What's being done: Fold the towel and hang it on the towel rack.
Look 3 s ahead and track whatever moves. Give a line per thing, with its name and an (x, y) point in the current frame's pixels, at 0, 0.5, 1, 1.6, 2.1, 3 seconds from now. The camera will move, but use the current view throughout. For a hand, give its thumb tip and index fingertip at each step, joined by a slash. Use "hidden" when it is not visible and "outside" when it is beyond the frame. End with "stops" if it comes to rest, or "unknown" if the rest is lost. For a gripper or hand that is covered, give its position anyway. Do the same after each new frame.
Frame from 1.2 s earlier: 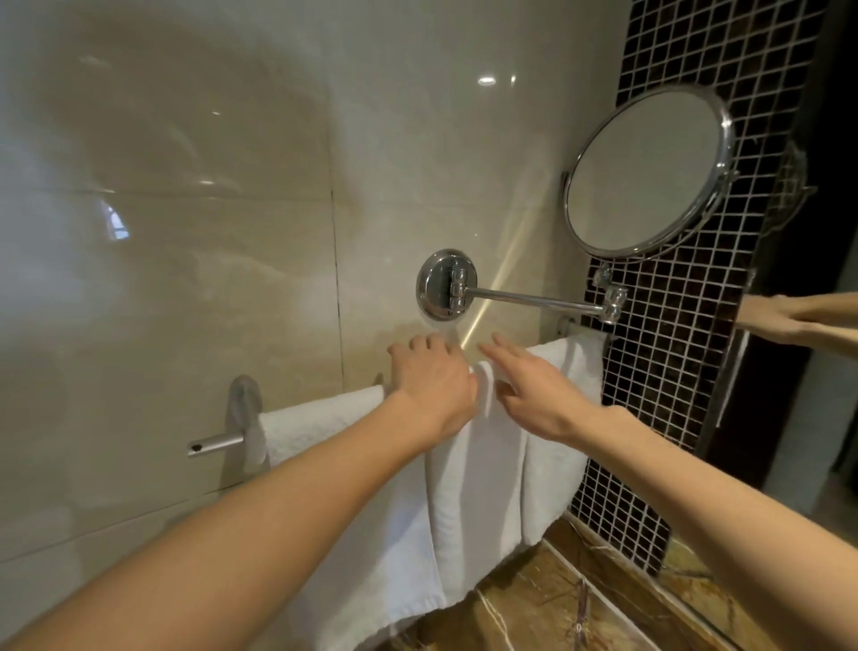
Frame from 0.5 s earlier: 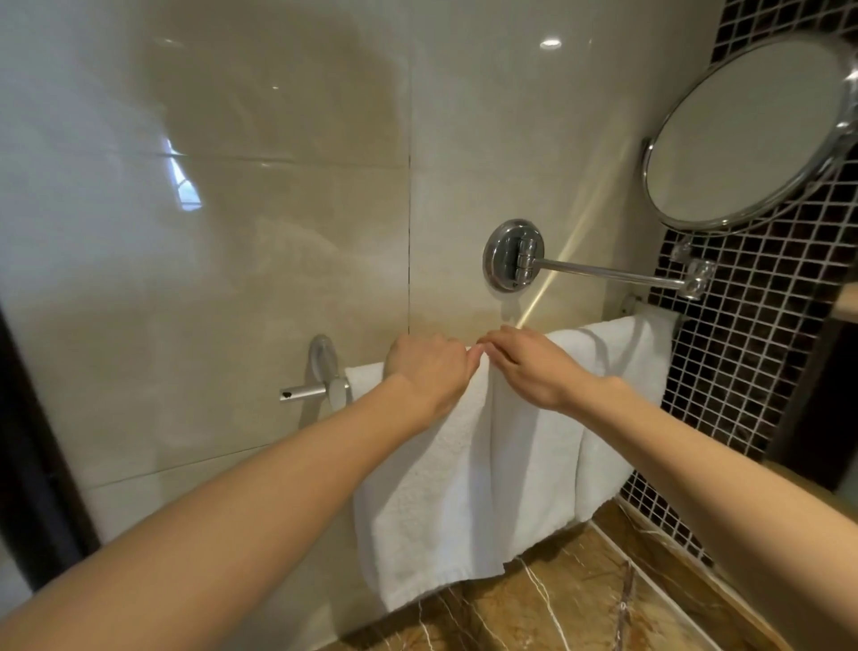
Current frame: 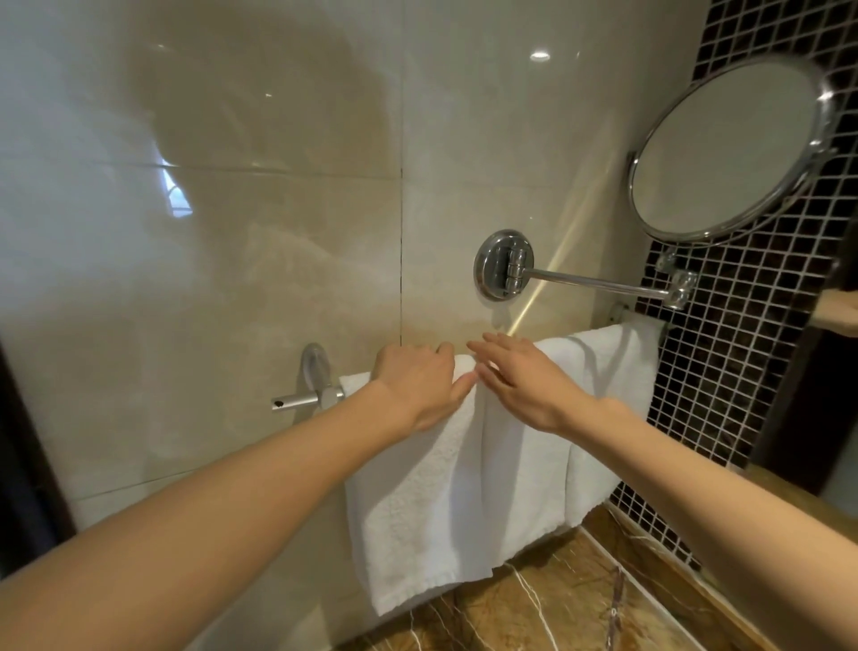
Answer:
white towel: (611, 397) (611, 397) (611, 397) (611, 397) (647, 399) (654, 400)
left hand: (477, 366)/(442, 351) (453, 383)/(435, 352) (478, 367)/(460, 340) (517, 357)/(504, 349) (597, 345)/(584, 334) (600, 342)/(577, 341)
right hand: (478, 364)/(471, 349) (458, 374)/(460, 357) (492, 357)/(477, 332) (551, 353)/(546, 358) (637, 355)/(618, 326) (646, 358)/(617, 325)

